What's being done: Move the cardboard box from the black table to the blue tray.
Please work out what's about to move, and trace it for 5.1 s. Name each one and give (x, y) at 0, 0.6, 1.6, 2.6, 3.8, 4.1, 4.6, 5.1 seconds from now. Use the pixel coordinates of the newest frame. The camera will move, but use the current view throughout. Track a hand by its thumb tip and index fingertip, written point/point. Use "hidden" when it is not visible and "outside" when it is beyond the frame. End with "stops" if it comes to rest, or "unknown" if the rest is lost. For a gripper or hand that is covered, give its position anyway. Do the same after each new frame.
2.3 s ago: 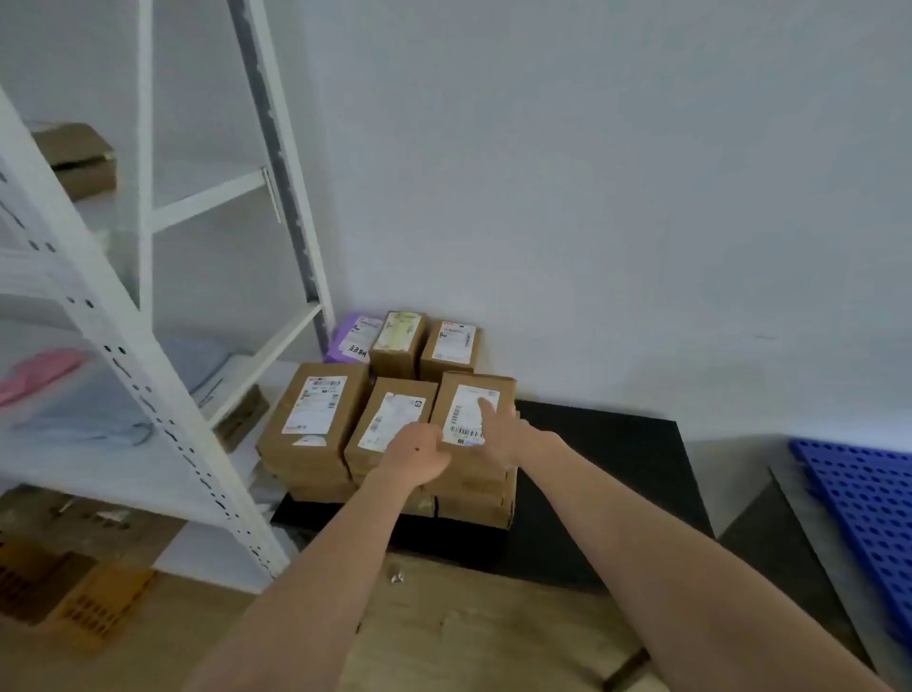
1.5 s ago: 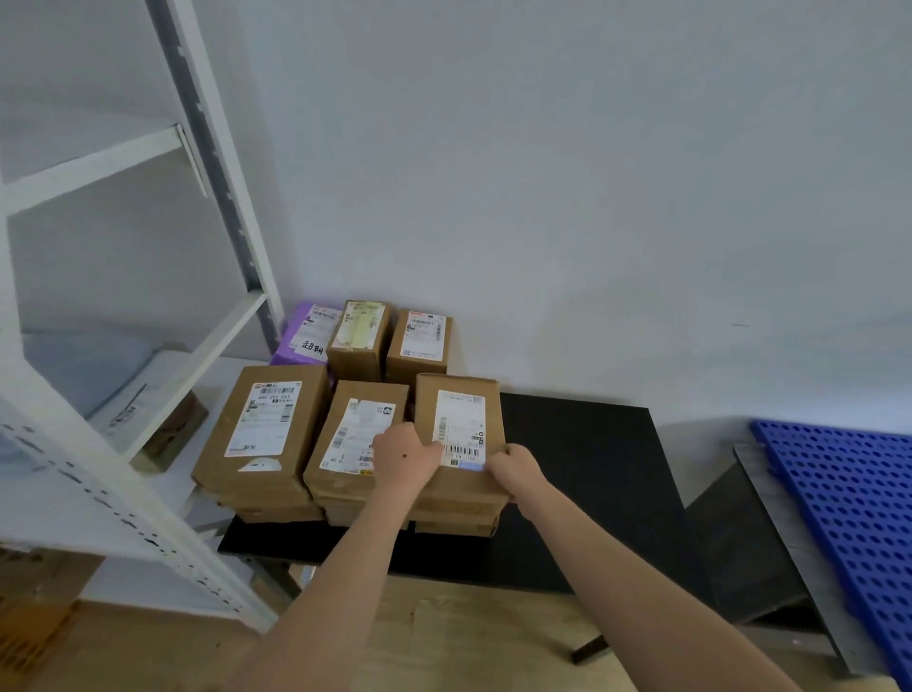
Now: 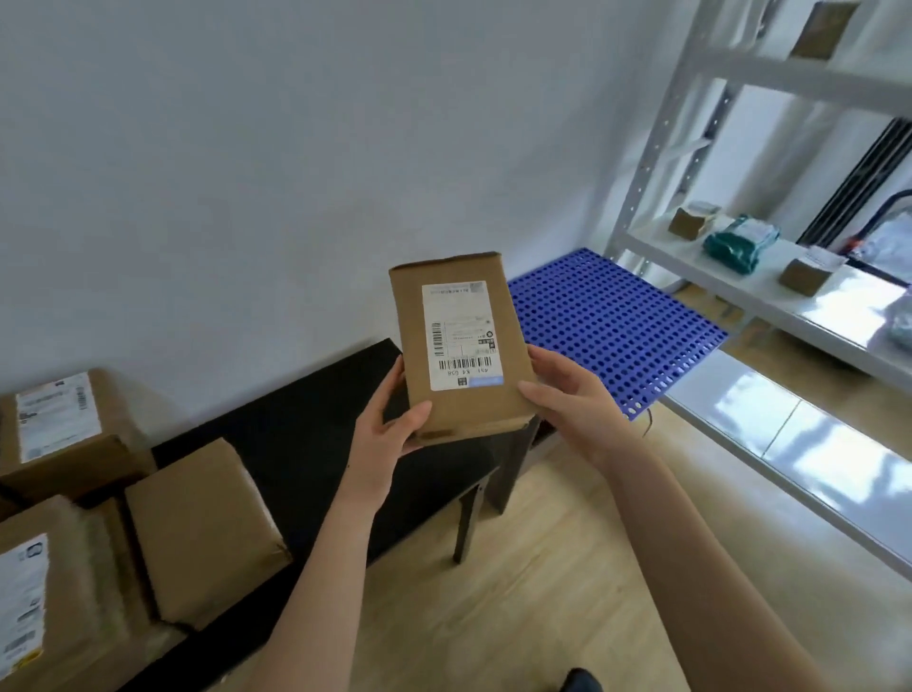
cardboard box with blue-striped white label: (460, 347) (639, 295) (605, 225) (615, 240) (580, 277) stops
left hand: (435, 402)/(413, 352) (627, 331)/(607, 304) (614, 237)/(584, 224) (658, 246)/(626, 235) (617, 273)/(589, 264) (616, 273)/(588, 263) (611, 268)/(585, 262) (622, 255)/(626, 250)
right hand: (513, 384)/(517, 351) (713, 341)/(702, 295) (661, 232)/(649, 215) (678, 226)/(656, 226) (629, 265)/(616, 260) (627, 264)/(616, 259) (632, 254)/(627, 244) (648, 235)/(641, 225)

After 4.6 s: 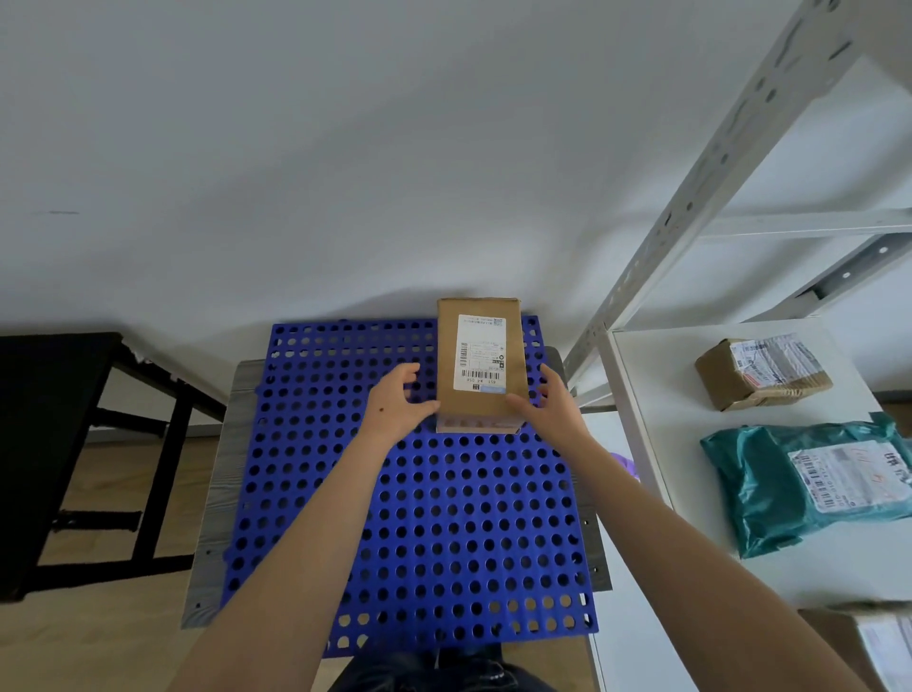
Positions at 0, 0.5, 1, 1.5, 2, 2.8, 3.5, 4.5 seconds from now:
left hand: (437, 404)/(416, 366) (395, 414)/(403, 411) (293, 471)/(297, 470) outside outside outside outside outside
right hand: (507, 396)/(543, 364) (486, 401)/(476, 377) (384, 454)/(365, 443) (92, 568)/(61, 561) outside outside outside outside

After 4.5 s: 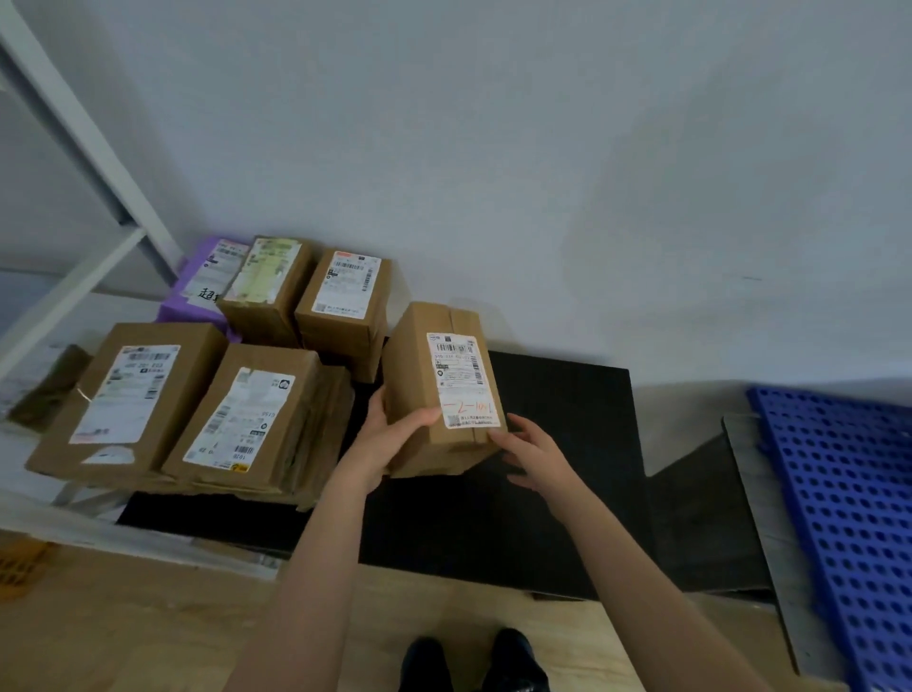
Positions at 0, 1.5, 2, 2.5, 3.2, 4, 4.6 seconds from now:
cardboard box with red handwriting on label: (443, 388) (702, 449) outside outside outside outside outside
left hand: (447, 411)/(390, 381) (675, 472)/(661, 438) outside/(882, 537) outside outside outside outside
right hand: (484, 432)/(503, 414) (786, 525)/(753, 514) outside outside outside outside outside

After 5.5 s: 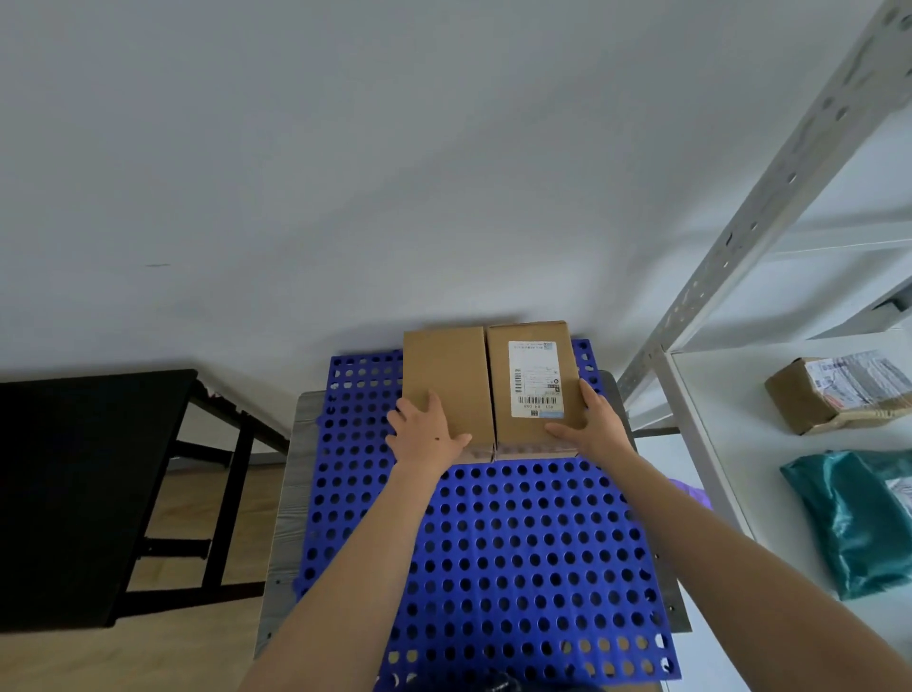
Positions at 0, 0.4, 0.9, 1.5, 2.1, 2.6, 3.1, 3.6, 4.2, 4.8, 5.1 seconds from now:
left hand: (468, 434)/(424, 390) (469, 437)/(431, 396) (472, 434)/(440, 397) (446, 435)/(442, 413) (207, 527)/(198, 513) outside outside outside outside outside outside
right hand: (546, 428)/(582, 379) (552, 428)/(588, 379) (553, 425)/(592, 380) (506, 420)/(498, 382) (248, 505)/(230, 492) outside outside outside outside outside outside

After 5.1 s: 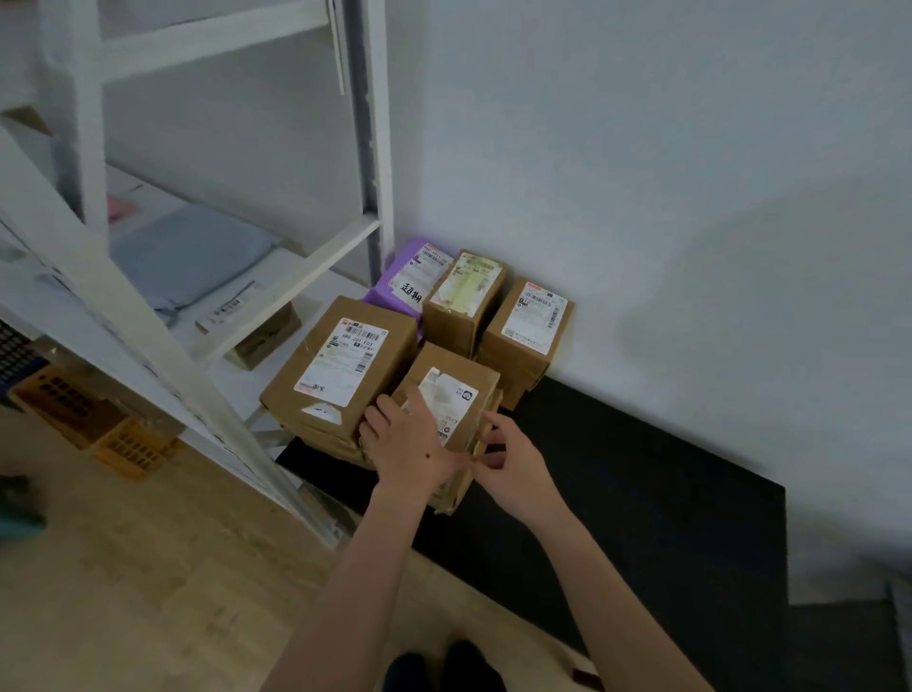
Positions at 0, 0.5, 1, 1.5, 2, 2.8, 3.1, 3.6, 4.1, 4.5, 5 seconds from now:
cardboard box with yellow-marked white label: (446, 404) (462, 416) (478, 407) (507, 392) (535, 405) (721, 665) outside outside outside outside outside
left hand: (478, 453)/(410, 385) (497, 444)/(405, 373) (509, 451)/(419, 358) (455, 430)/(441, 417) (483, 422)/(461, 396) (677, 609)/(666, 568) outside/(841, 652) outside outside outside outside
right hand: (463, 459)/(473, 405) (484, 426)/(510, 422) (488, 429)/(525, 418) (544, 424)/(545, 389) (561, 453)/(578, 415) outside/(825, 668) outside outside outside outside outside

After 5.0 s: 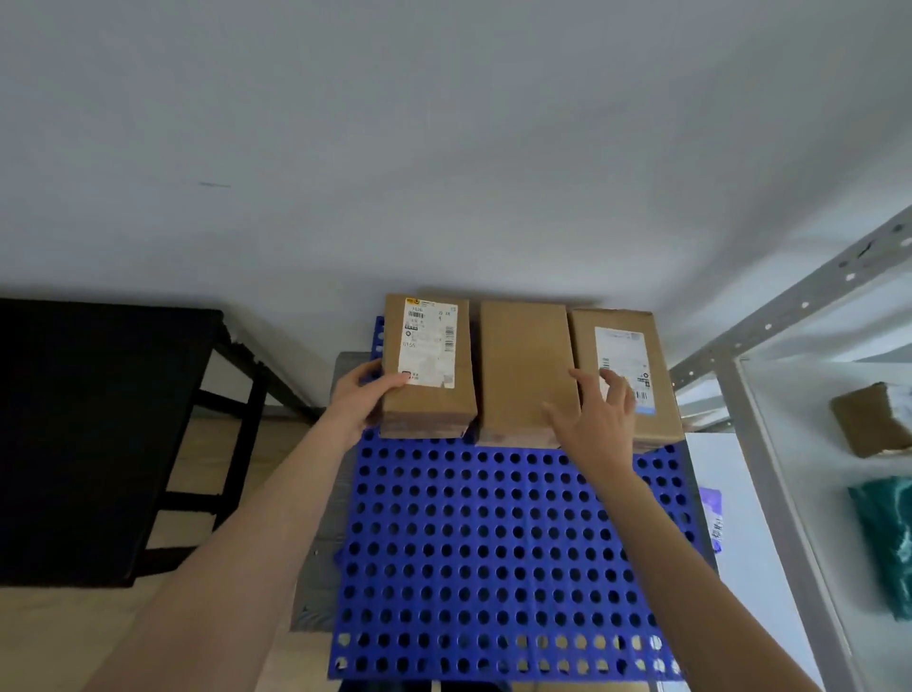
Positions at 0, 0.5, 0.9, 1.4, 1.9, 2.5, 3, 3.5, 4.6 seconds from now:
left hand: (410, 376)/(389, 359) (419, 390)/(414, 377) (420, 383)/(415, 374) (421, 396)/(412, 358) (363, 451)/(371, 443) outside outside outside outside
right hand: (547, 402)/(575, 368) (536, 411)/(586, 358) (536, 412)/(585, 359) (535, 412)/(595, 359) (465, 423)/(470, 389) (128, 579)/(110, 537) outside outside outside

